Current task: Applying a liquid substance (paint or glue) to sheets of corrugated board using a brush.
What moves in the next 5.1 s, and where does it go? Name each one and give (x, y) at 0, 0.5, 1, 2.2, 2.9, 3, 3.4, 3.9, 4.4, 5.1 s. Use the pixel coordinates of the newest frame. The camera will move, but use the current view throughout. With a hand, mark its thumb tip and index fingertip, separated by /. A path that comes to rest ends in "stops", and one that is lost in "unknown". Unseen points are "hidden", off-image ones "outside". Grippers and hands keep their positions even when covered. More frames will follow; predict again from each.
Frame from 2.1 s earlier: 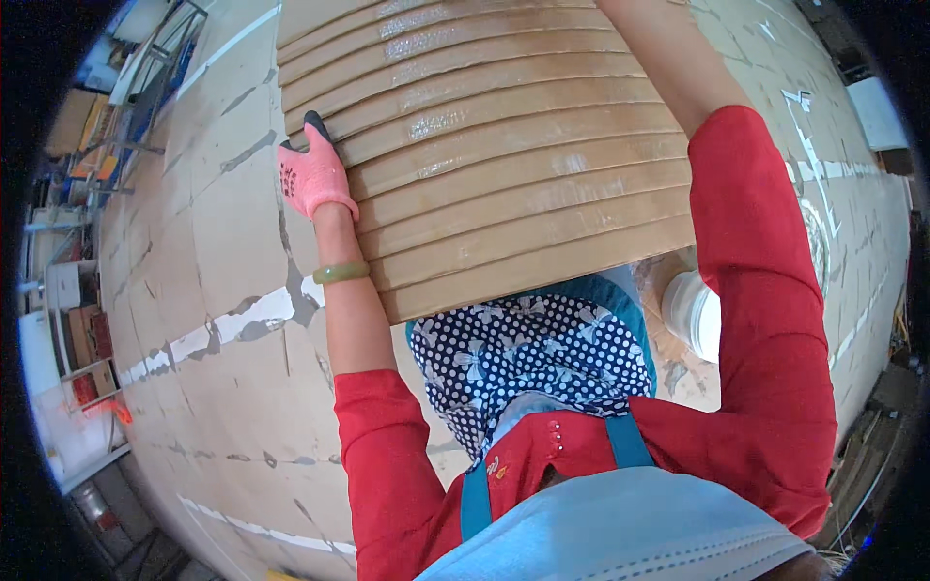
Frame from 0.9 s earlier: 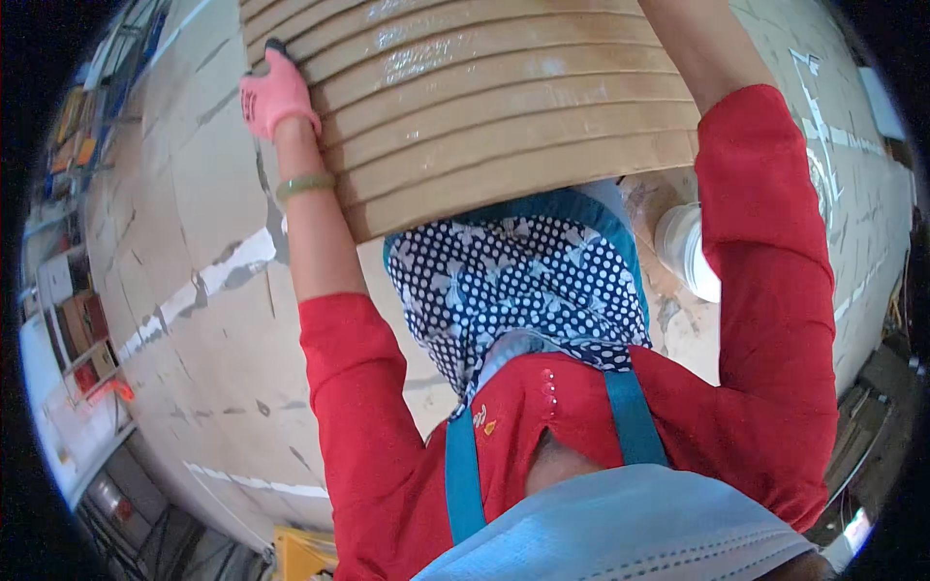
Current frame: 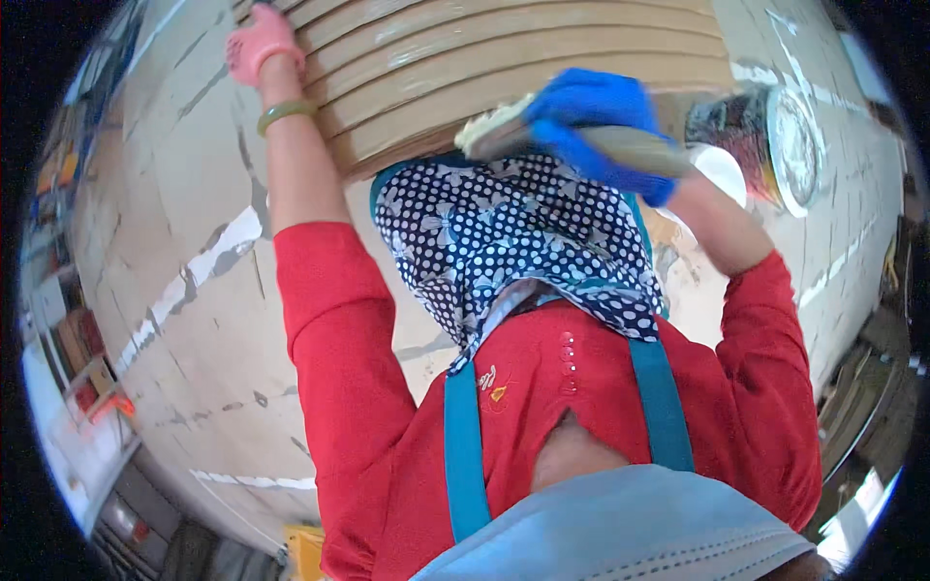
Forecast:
wide wooden-handled brush: (545, 134) (726, 211) (704, 190) (724, 221) (682, 31) (634, 17) (654, 67) (661, 73) (546, 83) (426, 30)
left hand: (258, 5)/(243, 41) (230, 29)/(210, 64) (220, 29)/(205, 67) (233, 25)/(211, 63) (253, 12)/(235, 46) (250, 13)/(232, 48) (241, 23)/(222, 59) (245, 19)/(225, 57) (247, 15)/(231, 53) (252, 7)/(238, 42)
right hand: (549, 122)/(546, 118) (731, 211)/(728, 206) (705, 187)/(703, 185) (716, 221)/(723, 217) (703, 7)/(696, 14) outside (655, 42)/(654, 45) (669, 43)/(664, 43) (561, 43)/(560, 44) (431, 0)/(448, 5)

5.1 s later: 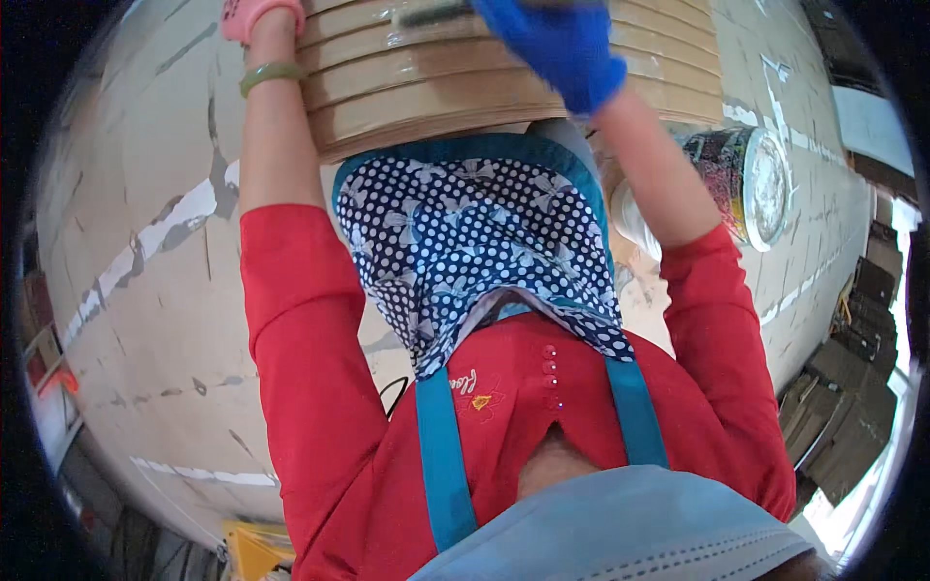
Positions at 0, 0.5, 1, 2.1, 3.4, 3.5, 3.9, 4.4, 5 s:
wide wooden-handled brush: (450, 12) (430, 2) (453, 37) (493, 112) (624, 190) (587, 166) (603, 182) stops
fanned stack of corrugated cardboard sheets: (472, 51) (472, 51) (472, 51) (472, 51) (472, 51) (472, 51) (472, 51) (495, 11) (460, 18)
left hand: outside outside outside outside (204, 108)/(218, 106) (191, 183)/(202, 168) (246, 133)/(239, 155) (239, 109)/(218, 153) (213, 131)/(212, 135)
right hand: outside (435, 6)/outside (436, 54)/(435, 30) (471, 142)/(475, 127) (617, 176)/(616, 176) (589, 166)/(588, 167) (597, 183)/(593, 182) (714, 82)/(714, 94) (703, 80)/(701, 75)

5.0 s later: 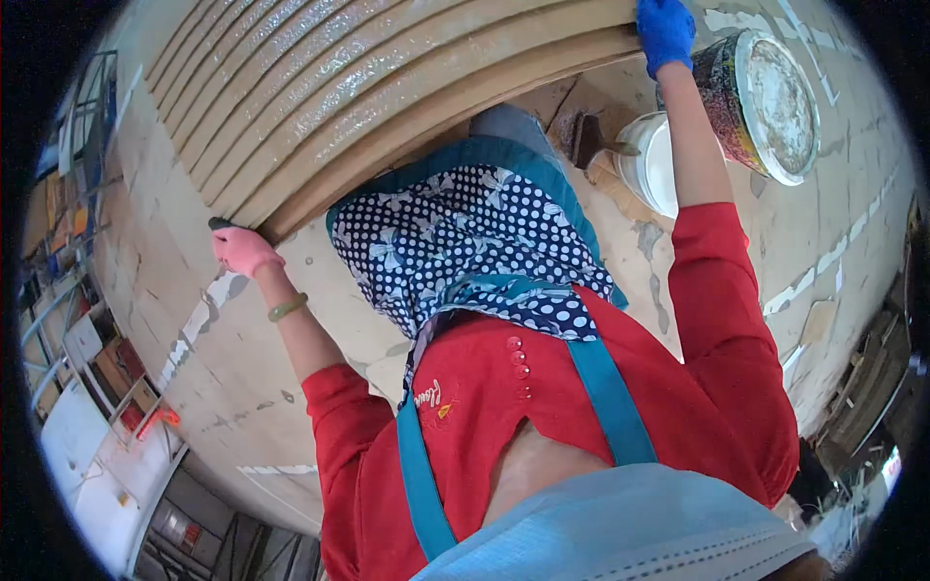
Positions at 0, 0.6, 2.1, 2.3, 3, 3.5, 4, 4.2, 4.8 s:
fanned stack of corrugated cardboard sheets: (349, 65) (363, 88) (354, 84) (357, 76) (351, 69) (349, 86) (370, 81) (358, 84) (354, 81)
left hand: (221, 223)/(224, 222) (218, 219)/(228, 225) (228, 210)/(236, 214) (221, 212)/(227, 217) (205, 239)/(221, 221) (228, 217)/(235, 220) (244, 224)/(250, 232) (231, 235)/(228, 236) (223, 227)/(231, 224)
right hand: outside outside (633, 6)/(643, 11) outside outside/(656, 5) outside (641, 11)/(647, 17) outside/(660, 14) outside/(641, 6)

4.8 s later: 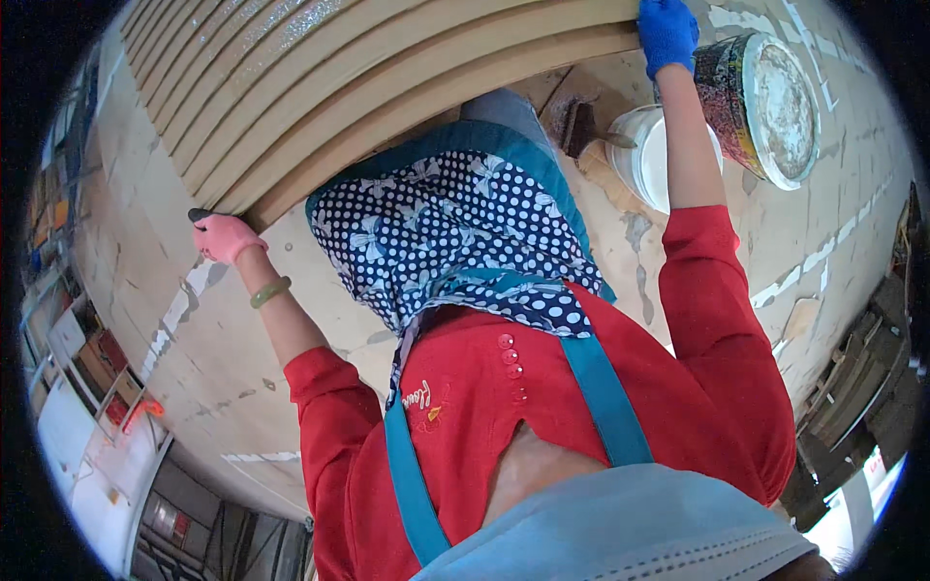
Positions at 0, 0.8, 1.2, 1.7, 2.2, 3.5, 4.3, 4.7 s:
fanned stack of corrugated cardboard sheets: (334, 61) (367, 76) (369, 95) (339, 107) (329, 72) (346, 74) (326, 61) (334, 59)
left hand: (197, 220)/(205, 216) (199, 195)/(224, 173) (204, 188)/(228, 178) (204, 220)/(203, 217) (202, 221)/(201, 217) (207, 166)/(213, 185) (188, 209)/(206, 205) (217, 215)/(210, 220)
right hand: outside outside outside outside outside/(651, 0) outside (720, 3)/(702, 11) outside

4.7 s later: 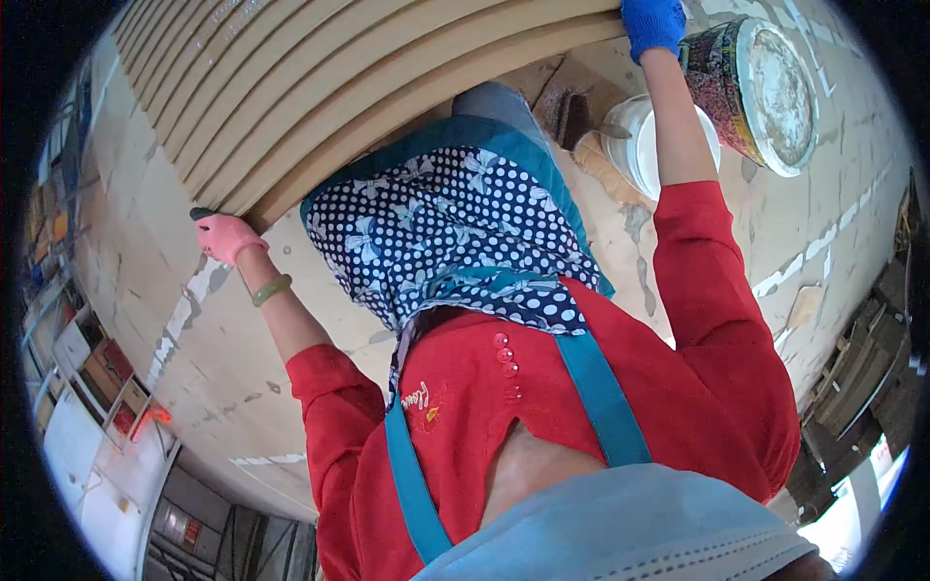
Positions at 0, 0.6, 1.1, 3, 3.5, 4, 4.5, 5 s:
wide wooden-handled brush: (583, 123) (583, 123) (583, 123) outside outside outside outside hidden
fanned stack of corrugated cardboard sheets: (320, 61) (341, 70) (361, 78) (324, 15) stops
left hand: (213, 221)/(207, 226) (209, 205)/(215, 211) (195, 192)/(200, 203) (178, 108)/(178, 133) (176, 124)/(175, 147) (177, 120)/(176, 145) stops

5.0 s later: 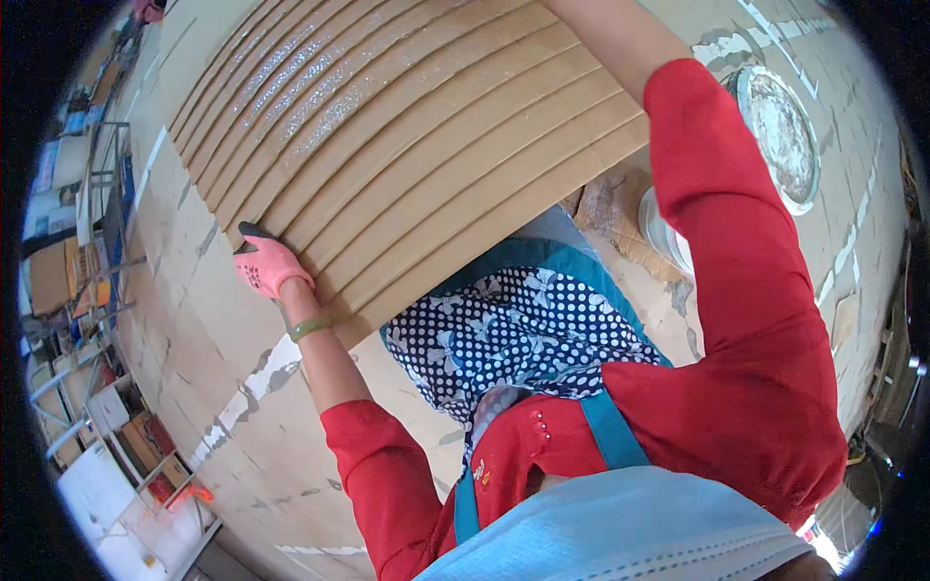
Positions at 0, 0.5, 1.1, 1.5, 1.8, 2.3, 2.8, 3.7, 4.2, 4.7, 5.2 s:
wide wooden-handled brush: hidden hidden hidden (662, 121) (732, 237) (699, 217) (752, 247) (731, 238) (724, 207) (414, 234) hidden
left hand: (246, 230)/(247, 251) (250, 225)/(249, 247) (248, 227)/(246, 247) (246, 230)/(245, 250) (247, 227)/(229, 237) (234, 228)/(237, 251) (237, 226)/(237, 251) (246, 220)/(246, 243) (253, 211)/(241, 234) (241, 218)/(260, 214) (252, 208)/(249, 226)
right hand: outside outside (311, 19)/(337, 10) (671, 126)/(656, 103) (733, 227)/(731, 222) (699, 208)/(697, 216) (760, 251)/(755, 241) (713, 243)/(716, 228) (707, 190)/(705, 174) (394, 195)/(415, 198) (325, 89)/(356, 94)

